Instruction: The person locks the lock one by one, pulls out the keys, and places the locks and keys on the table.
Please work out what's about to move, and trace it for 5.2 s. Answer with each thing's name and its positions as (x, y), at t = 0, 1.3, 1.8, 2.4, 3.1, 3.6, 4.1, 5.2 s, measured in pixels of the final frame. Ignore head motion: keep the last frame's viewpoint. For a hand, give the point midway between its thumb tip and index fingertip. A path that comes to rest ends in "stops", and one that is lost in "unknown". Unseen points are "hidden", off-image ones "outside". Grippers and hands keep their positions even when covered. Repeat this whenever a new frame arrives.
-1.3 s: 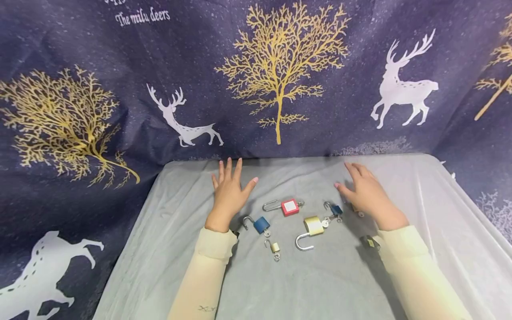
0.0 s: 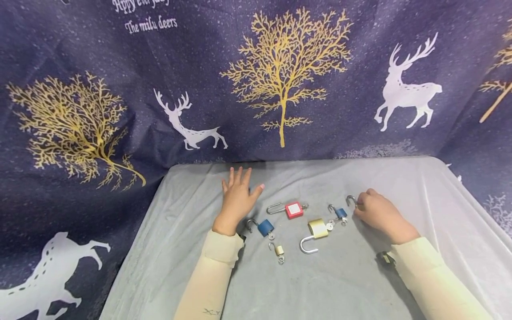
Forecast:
medium brass padlock: (355, 202) (326, 198) (309, 198) (303, 194) (300, 191) stops
left hand: (256, 177) (291, 189) (296, 195) (291, 192) (288, 188) stops
right hand: (357, 208) (327, 201) (309, 203) (302, 196) (300, 194) (301, 197) (302, 197) (301, 191)

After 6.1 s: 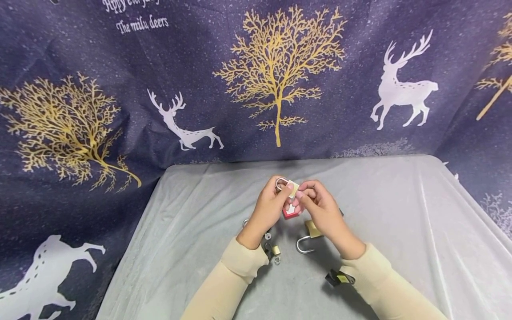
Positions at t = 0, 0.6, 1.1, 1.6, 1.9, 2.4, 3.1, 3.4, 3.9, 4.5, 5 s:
medium brass padlock: (290, 188) (290, 187) (287, 185) (273, 177) (265, 176) (248, 172) (229, 178) (224, 183) (220, 194) stops
small silver key: hidden (298, 192) (296, 191) (299, 186) (306, 183) (321, 172) (345, 167) (348, 170) (354, 180) (356, 186) (357, 188)
left hand: (290, 185) (290, 185) (286, 182) (273, 174) (265, 173) (248, 173) (229, 178) (224, 186) (220, 197) (218, 203) (216, 200)
right hand: (298, 193) (298, 191) (297, 190) (299, 186) (306, 181) (323, 174) (348, 169) (355, 175) (357, 181) (360, 189) (361, 191)

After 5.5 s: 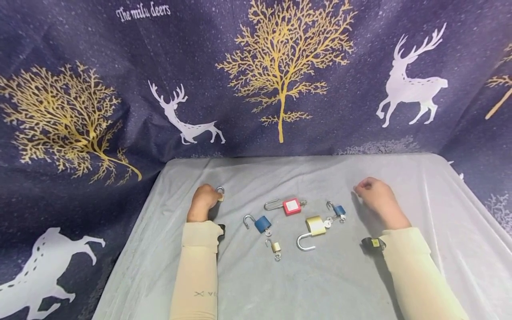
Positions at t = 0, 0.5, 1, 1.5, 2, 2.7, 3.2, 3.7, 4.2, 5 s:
small blue padlock: (338, 211) (338, 211) (335, 210) (334, 206) (329, 200) (317, 195) (305, 197) (298, 201) (297, 200) (289, 190)
left hand: (216, 198) (216, 199) (215, 197) (216, 188) (226, 182) (258, 186) (284, 193) (287, 196) (287, 199) (284, 187)
right hand: (357, 188) (341, 200) (334, 207) (331, 206) (326, 201) (310, 196) (301, 198) (293, 202) (292, 200) (289, 193)

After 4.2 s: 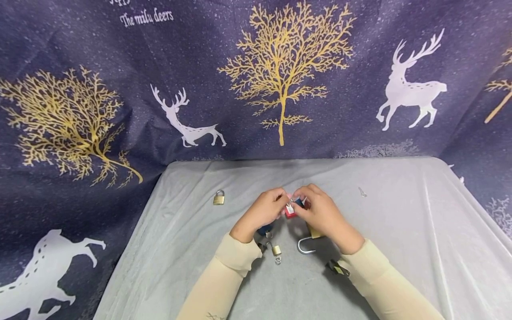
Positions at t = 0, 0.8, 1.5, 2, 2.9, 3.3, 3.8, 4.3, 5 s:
small blue padlock: (298, 203) (289, 192) (291, 192) (293, 192) (287, 186) (289, 187) (290, 190) (287, 188) (281, 182)
left hand: (288, 202) (285, 189) (285, 190) (287, 191) (279, 184) (285, 184) (288, 186) (286, 184) (279, 180)
right hand: (293, 202) (289, 196) (292, 195) (292, 196) (295, 192) stops

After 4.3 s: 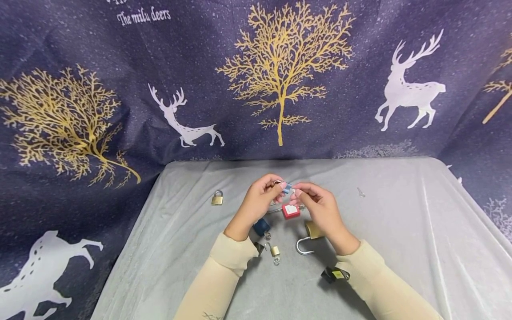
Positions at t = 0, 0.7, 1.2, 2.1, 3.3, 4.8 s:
small blue padlock: (286, 188) (280, 183) (269, 180) (233, 183) (201, 195) (201, 201)
small silver key with ring: (294, 193) (292, 189) (301, 188) (343, 180) (370, 191) hidden
left hand: (285, 185) (278, 180) (267, 176) (236, 182) (199, 192) (198, 201)
right hand: (295, 191) (294, 190) (302, 189) (343, 181) (373, 190) (356, 192)

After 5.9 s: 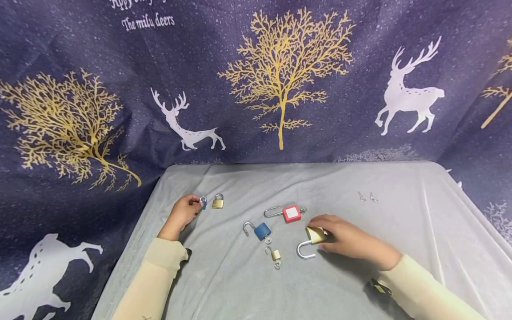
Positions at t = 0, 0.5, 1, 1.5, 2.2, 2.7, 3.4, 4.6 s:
large brass padlock with key: (315, 236) (315, 235) (315, 234) (315, 230) (312, 215) (305, 206) (299, 199) (294, 205)
left hand: (199, 203) (199, 204) (200, 198) (216, 194) (252, 204) (281, 205) (282, 197) (278, 193)
right hand: (314, 237) (312, 236) (311, 235) (311, 229) (309, 215) (303, 206) (297, 199) (290, 209)

